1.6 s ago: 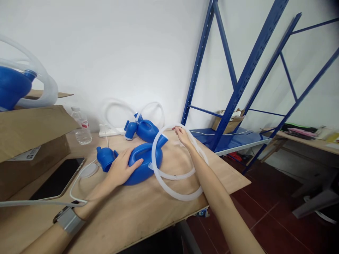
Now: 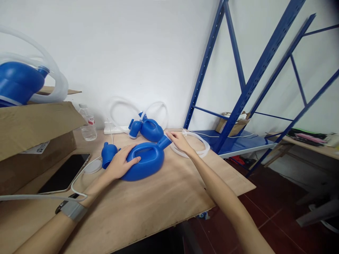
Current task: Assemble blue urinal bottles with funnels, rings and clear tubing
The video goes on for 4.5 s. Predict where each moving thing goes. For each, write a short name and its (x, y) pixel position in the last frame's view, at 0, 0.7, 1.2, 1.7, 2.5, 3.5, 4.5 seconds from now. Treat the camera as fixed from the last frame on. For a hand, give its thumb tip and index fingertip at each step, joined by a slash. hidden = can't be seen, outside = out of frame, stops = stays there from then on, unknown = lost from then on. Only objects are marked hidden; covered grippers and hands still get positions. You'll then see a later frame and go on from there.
blue urinal bottle: (143, 162) (144, 163) (146, 163) (147, 163) (155, 148) stops
left hand: (140, 156)/(138, 145) (140, 157)/(139, 145) (143, 155)/(139, 148) (141, 153)/(141, 147) (144, 160)/(143, 155) (99, 155)/(101, 150) (104, 148)/(108, 147)
right hand: (164, 133)/(168, 141) (166, 132)/(174, 141) (167, 135)/(170, 143) (182, 127)/(186, 140) (176, 157)/(177, 159) (128, 160)/(128, 160) (131, 141)/(129, 147)

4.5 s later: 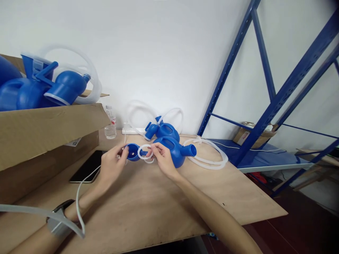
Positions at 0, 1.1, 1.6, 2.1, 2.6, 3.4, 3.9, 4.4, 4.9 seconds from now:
blue funnel with handle: (132, 152) (143, 164) (144, 166) (149, 166) (149, 166) (150, 168) (147, 164) (148, 166) (130, 150)
white plastic ring: (145, 152) (142, 151) (143, 154) (151, 150) (146, 151) (150, 152) (147, 149) (148, 150) (128, 136)
left hand: (128, 148)/(129, 147) (145, 153)/(140, 148) (140, 152)/(143, 150) (154, 171)/(148, 145) (152, 165)/(144, 144) (151, 169)/(144, 147) (150, 165)/(140, 145) (143, 161)/(142, 147) (128, 142)/(124, 135)
right hand: (152, 144)/(149, 149) (149, 150)/(143, 146) (141, 173)/(145, 146) (146, 158)/(148, 146) (147, 155)/(147, 147) (148, 169)/(154, 146) (159, 161)/(150, 145) (162, 151)/(151, 149) (144, 163)/(142, 155)

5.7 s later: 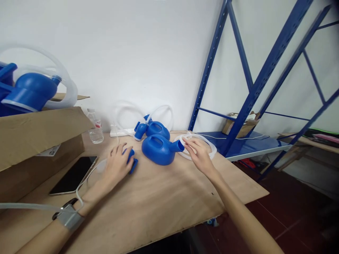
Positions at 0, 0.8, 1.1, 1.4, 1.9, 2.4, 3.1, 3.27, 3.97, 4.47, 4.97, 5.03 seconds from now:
blue urinal bottle: (159, 150) (154, 146) (155, 148) (154, 147) (154, 150) (161, 155) (162, 154) (164, 156) (165, 155) (164, 166) (161, 167) (161, 167)
white plastic ring: (183, 142) (178, 148) (175, 151) (174, 151) (170, 153) (166, 156) (164, 156) (163, 156) (157, 152) (136, 152) hidden hidden
left hand: (132, 155)/(133, 147) (176, 155)/(177, 141) (176, 156)/(174, 142) (174, 157)/(174, 142) (168, 152)/(167, 140) (160, 147)/(163, 143) (159, 149)/(163, 148) (160, 149)/(163, 149) (154, 144)/(157, 146) (142, 142)/(143, 146) (144, 146)/(145, 153) (145, 147)/(146, 153)
right hand: (186, 146)/(180, 139) (176, 149)/(178, 143) (172, 148)/(169, 140) (173, 148)/(168, 140) (171, 146)/(166, 138) (171, 148)/(162, 142) (168, 149)/(166, 138) (168, 148)/(166, 137) (159, 161)/(156, 143) (161, 156)/(159, 145) (157, 158)/(161, 152) (157, 158)/(161, 152)

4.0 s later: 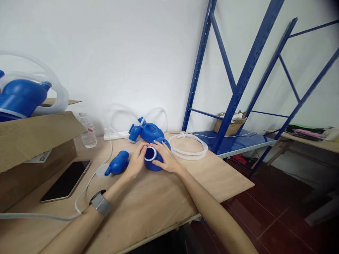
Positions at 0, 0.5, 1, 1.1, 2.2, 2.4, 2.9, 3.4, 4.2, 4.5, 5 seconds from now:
blue urinal bottle: (157, 155) (157, 166) (154, 167) (155, 167) (156, 158) (156, 158) (159, 157) (164, 155) stops
blue funnel with handle: (118, 163) (118, 163) (118, 163) (118, 163) (118, 163) (118, 163) (118, 163) (120, 164) (124, 171) (125, 171) (132, 168)
white plastic ring: (150, 153) (130, 155) hidden hidden (133, 145) (133, 145) (136, 142) (139, 140) stops
translucent round lid: (102, 170) (102, 170) (102, 170) (102, 170) (104, 171) (101, 157) (107, 155) (109, 159) hidden hidden (126, 165)
left hand: (147, 145)/(150, 147) (135, 144)/(136, 148) (137, 147)/(139, 155) (138, 148)/(139, 154) (106, 176)/(111, 166) (108, 159)/(106, 151) (115, 155)/(112, 148) (117, 154)/(117, 154) (114, 154)/(119, 151) (114, 155)/(121, 152) (131, 168)/(132, 153)
right hand: (152, 161)/(149, 144) (154, 157)/(152, 147) (150, 159)/(154, 153) (150, 159)/(154, 153) (156, 148)/(158, 149) (157, 148)/(158, 148) (160, 147)/(160, 146) (115, 174)/(122, 155) (122, 186)/(118, 164) (123, 188)/(125, 169) (127, 185)/(132, 164)

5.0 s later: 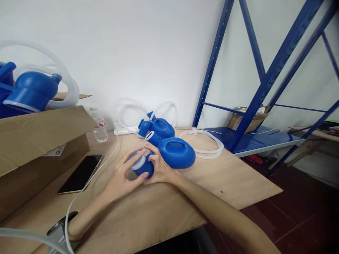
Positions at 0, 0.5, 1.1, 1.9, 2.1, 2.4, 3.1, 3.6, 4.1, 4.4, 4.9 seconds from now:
blue funnel with handle: (144, 165) (131, 170) (136, 170) (144, 168) (146, 168) (145, 167) (142, 168) stops
translucent round lid: (138, 162) (125, 155) (128, 160) (142, 156) (145, 158) (141, 161) hidden hidden hidden hidden hidden
left hand: (143, 166)/(143, 150) (134, 161)/(131, 150) (138, 161)/(139, 154) (153, 154)/(148, 143) (155, 159)/(156, 148) (148, 166)/(157, 153) (152, 149)/(143, 155) (149, 150)/(143, 152) (148, 152)/(145, 156) (145, 154)/(146, 157) (142, 157)/(141, 160)
right hand: (139, 182)/(144, 162) (139, 159)/(137, 151) (140, 159)/(138, 149) (150, 148)/(144, 149) (160, 143)/(146, 145) (162, 140)/(142, 147) (151, 149)/(143, 146) (149, 150)/(143, 149) (150, 153)/(147, 144) (151, 154)/(148, 146) (146, 159)/(143, 150)

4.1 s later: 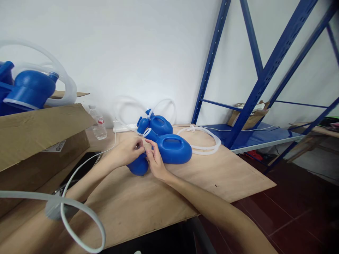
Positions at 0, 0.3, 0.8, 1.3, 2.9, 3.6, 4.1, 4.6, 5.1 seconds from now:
coiled clear tubing: (199, 140) (199, 140) (199, 140) (199, 140) (196, 142) (198, 143) (188, 125) (162, 146) (161, 148)
blue funnel with handle: (139, 164) (141, 165) (139, 165) (140, 163) (115, 152) (115, 152) (116, 151) (111, 147) (116, 156)
translucent round lid: hidden hidden hidden hidden (105, 159) (106, 159) (106, 158) (100, 155) hidden
left hand: (144, 147)/(141, 151) (141, 150)/(142, 153) (138, 153)/(138, 156) (141, 148)/(143, 150) (117, 156)/(106, 145) (116, 155)/(105, 145) (116, 152)/(108, 144) (111, 149)/(102, 145) (128, 129)/(122, 122)
right hand: (146, 149)/(144, 140) (147, 150)/(145, 143) (142, 155)/(140, 146) (143, 152)/(140, 146) (184, 144)/(186, 145) (193, 130)/(193, 128) (182, 105)/(182, 100) (137, 125)/(132, 122) (134, 126)/(130, 125)

